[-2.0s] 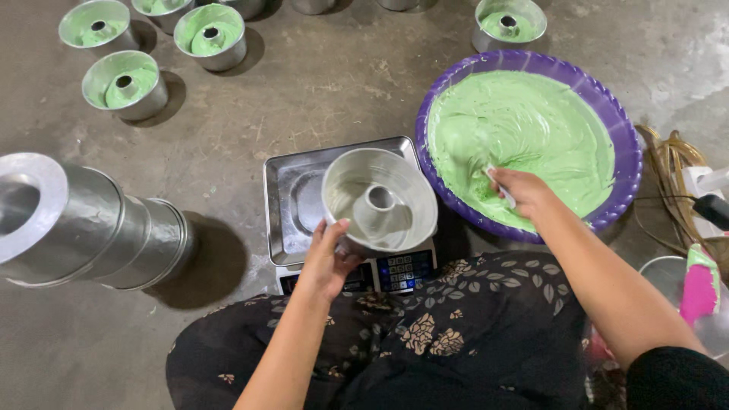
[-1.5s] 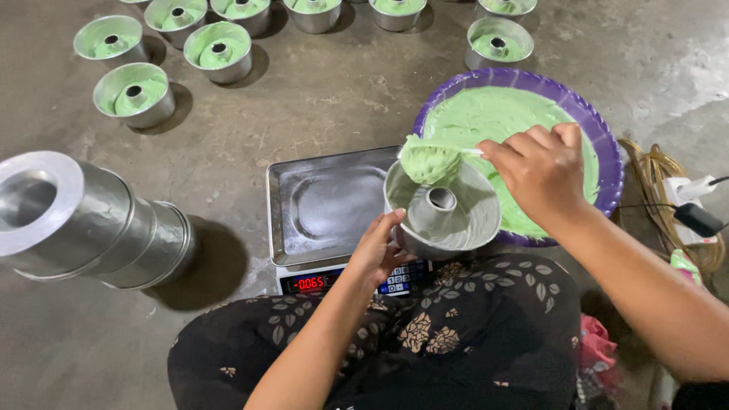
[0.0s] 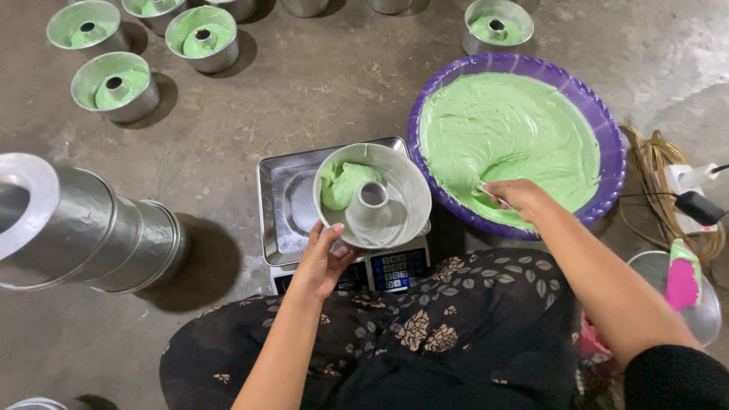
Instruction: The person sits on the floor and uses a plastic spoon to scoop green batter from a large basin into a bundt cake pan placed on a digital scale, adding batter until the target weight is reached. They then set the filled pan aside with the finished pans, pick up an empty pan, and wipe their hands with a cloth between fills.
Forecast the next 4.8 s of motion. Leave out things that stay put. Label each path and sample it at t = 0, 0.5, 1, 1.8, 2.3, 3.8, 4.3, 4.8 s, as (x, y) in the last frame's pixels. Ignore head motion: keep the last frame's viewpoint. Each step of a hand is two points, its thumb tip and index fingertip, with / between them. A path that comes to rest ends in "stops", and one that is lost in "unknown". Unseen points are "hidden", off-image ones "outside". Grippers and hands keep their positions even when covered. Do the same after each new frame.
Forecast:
aluminium bundt pan: (371, 198) (419, 188) (411, 189) (365, 196) (393, 184) (361, 186) stops
white plastic spoon: (483, 190) (435, 138) (442, 121) (490, 197) (414, 143) (514, 191) (483, 167) (500, 157)
left hand: (336, 228)/(334, 217) (386, 212)/(389, 211) (386, 223)/(371, 212) (334, 231)/(330, 221) (365, 215)/(367, 214) (261, 222)/(256, 214) (276, 220)/(272, 211) (275, 222)/(272, 214)
right hand: (480, 184)/(479, 189) (480, 144)/(484, 143) (479, 145)/(480, 135) (492, 196)/(492, 197) (454, 145)/(455, 141) (527, 192)/(528, 190) (516, 170)/(499, 166) (524, 164)/(520, 168)

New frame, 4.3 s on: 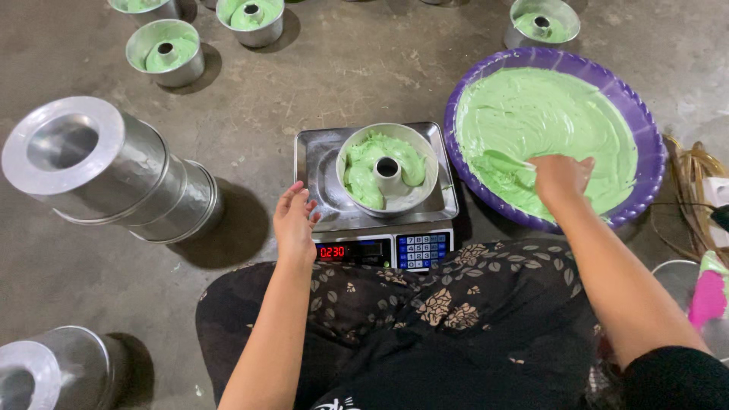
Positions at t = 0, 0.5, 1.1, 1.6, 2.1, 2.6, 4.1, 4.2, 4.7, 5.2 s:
white plastic spoon: (510, 164) (529, 156) (452, 129) (492, 112) (397, 177) (365, 176) (361, 147) (373, 136) (379, 138) (380, 141)
left hand: (303, 193)/(300, 186) (302, 197)/(300, 189) (318, 196)/(317, 188) (317, 200)/(315, 192) (349, 195)/(344, 187) (356, 194)/(349, 183) (333, 168)/(329, 165) (335, 178)/(331, 178) stops
right hand: (544, 170)/(527, 165) (554, 165)/(549, 169) (480, 168)/(471, 165) (516, 147)/(510, 144) (425, 163)/(425, 163) (375, 170)/(369, 156) (367, 137)/(372, 128) (382, 125)/(393, 120) (394, 131)/(396, 131) (402, 137)/(402, 134)

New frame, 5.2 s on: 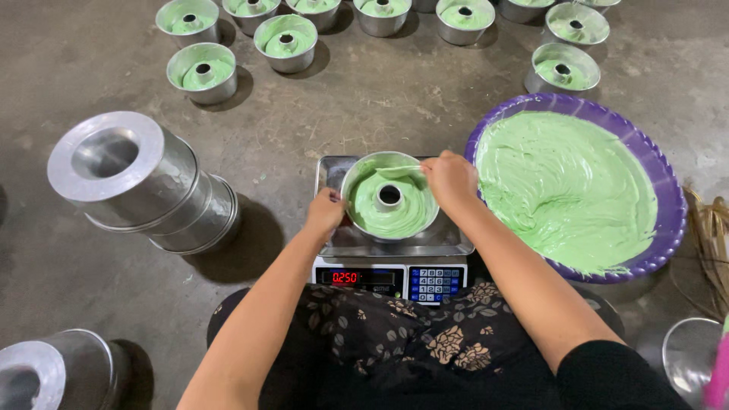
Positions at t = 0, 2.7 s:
aluminium bundt pan: (390, 197) (123, 15)
white plastic spoon: (398, 171) (465, 154)
empty aluminium bundt pan: (121, 170) (177, 136)
empty aluminium bundt pan: (181, 207) (150, 188)
left hand: (349, 200)/(344, 197) (42, 135)/(22, 123)
right hand: (420, 169)/(420, 166) (491, 182)/(490, 172)

